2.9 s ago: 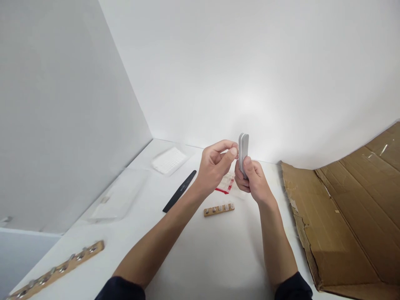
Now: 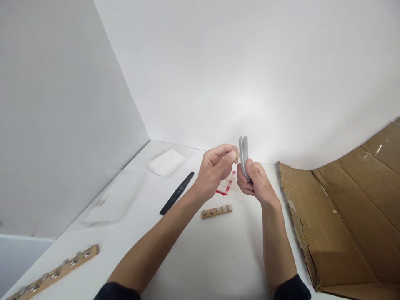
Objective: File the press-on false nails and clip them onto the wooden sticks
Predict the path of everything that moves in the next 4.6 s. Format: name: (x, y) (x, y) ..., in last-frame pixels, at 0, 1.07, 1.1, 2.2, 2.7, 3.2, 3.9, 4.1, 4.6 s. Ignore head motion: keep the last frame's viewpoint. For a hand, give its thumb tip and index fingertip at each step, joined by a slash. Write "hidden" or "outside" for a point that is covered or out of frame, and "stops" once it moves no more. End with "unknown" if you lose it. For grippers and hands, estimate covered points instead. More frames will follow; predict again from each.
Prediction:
grey nail buffer: (244, 158) (241, 158) (239, 158) (242, 160) (242, 160) (253, 150) (253, 153) (243, 158) (249, 157)
right hand: (246, 159)/(246, 182) (242, 160)/(247, 183) (241, 161)/(247, 183) (243, 161)/(248, 185) (243, 161)/(247, 185) (255, 153)/(249, 176) (255, 154)/(249, 179) (245, 159)/(248, 184) (249, 158)/(250, 182)

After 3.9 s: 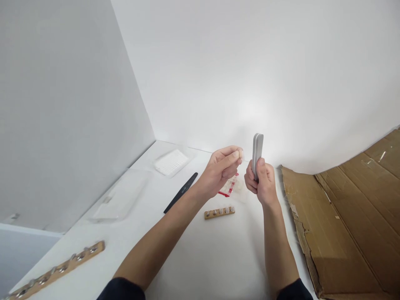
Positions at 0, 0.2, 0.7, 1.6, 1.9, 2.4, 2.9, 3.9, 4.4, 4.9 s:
grey nail buffer: (257, 156) (247, 161) (253, 159) (249, 163) (253, 152) (246, 156) (245, 157) (250, 157) (256, 153) (248, 157)
right hand: (259, 157)/(253, 181) (250, 162)/(251, 185) (254, 161)/(254, 184) (251, 163)/(253, 185) (253, 157)/(254, 180) (246, 160)/(251, 183) (245, 160)/(248, 182) (251, 158)/(252, 182) (257, 154)/(254, 179) (248, 160)/(251, 183)

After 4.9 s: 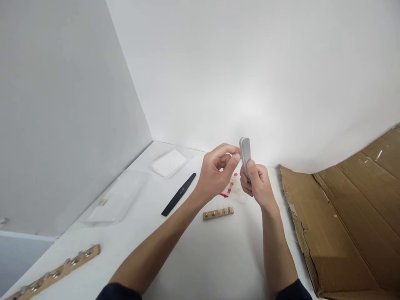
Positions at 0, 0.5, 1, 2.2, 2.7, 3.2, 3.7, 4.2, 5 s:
grey nail buffer: (246, 157) (266, 151) (248, 155) (244, 156) (242, 159) (243, 157) (242, 157) (255, 152) (254, 152)
right hand: (246, 160)/(249, 183) (269, 154)/(259, 177) (248, 159)/(248, 181) (244, 160)/(247, 183) (242, 163)/(247, 185) (246, 163)/(248, 184) (243, 161)/(245, 183) (256, 155)/(253, 178) (254, 155)/(250, 177)

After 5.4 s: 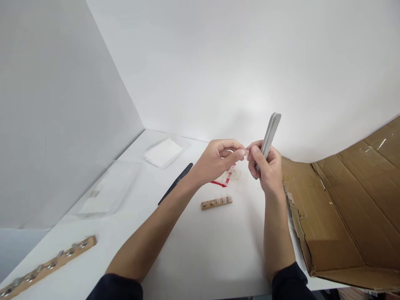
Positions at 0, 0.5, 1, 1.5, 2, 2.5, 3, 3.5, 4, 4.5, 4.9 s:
grey nail buffer: (268, 141) (268, 143) (271, 144) (249, 147) (249, 151) (248, 153) (248, 153) (248, 153) (245, 152) (247, 150) (256, 148)
small press-on false nail: (246, 152) (249, 155) (252, 148) (242, 143) (244, 144) (242, 144) (242, 144) (242, 144) (238, 140) stops
left hand: (251, 152)/(245, 160) (251, 152)/(244, 161) (253, 149)/(247, 154) (240, 140)/(238, 147) (241, 143)/(241, 149) (241, 144)/(240, 150) (243, 144)/(242, 151) (239, 142)/(241, 148) (238, 139)/(239, 145) stops
right hand: (253, 145)/(250, 155) (252, 146)/(255, 156) (256, 140)/(258, 154) (254, 143)/(239, 148) (252, 144)/(242, 147) (251, 145)/(243, 149) (250, 144)/(244, 148) (249, 144)/(241, 142) (246, 146)/(237, 143) (251, 145)/(247, 141) (257, 142)/(253, 139)

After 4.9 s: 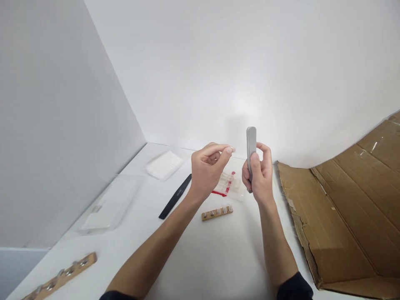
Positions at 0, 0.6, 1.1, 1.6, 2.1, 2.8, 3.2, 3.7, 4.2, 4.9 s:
grey nail buffer: (251, 157) (245, 159) (249, 155) (249, 151) (245, 150) (244, 153) (240, 152) (244, 155) (246, 160) (240, 159)
right hand: (251, 151)/(249, 148) (245, 155)/(243, 157) (248, 153)/(244, 172) (249, 151)/(247, 171) (245, 153)/(244, 171) (245, 153)/(242, 172) (243, 153)/(240, 173) (245, 153)/(241, 173) (246, 152)/(240, 172) (245, 151)/(238, 173)

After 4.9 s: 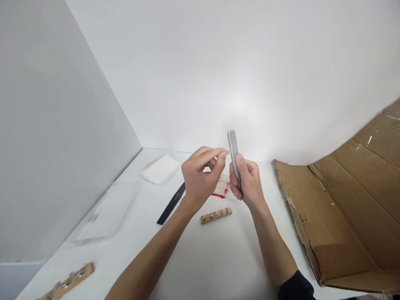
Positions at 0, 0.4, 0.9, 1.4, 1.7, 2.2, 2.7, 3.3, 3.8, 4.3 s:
grey nail buffer: (235, 161) (240, 160) (241, 160) (240, 160) (241, 161) (239, 160) (236, 156) (238, 152) (236, 155) (241, 157)

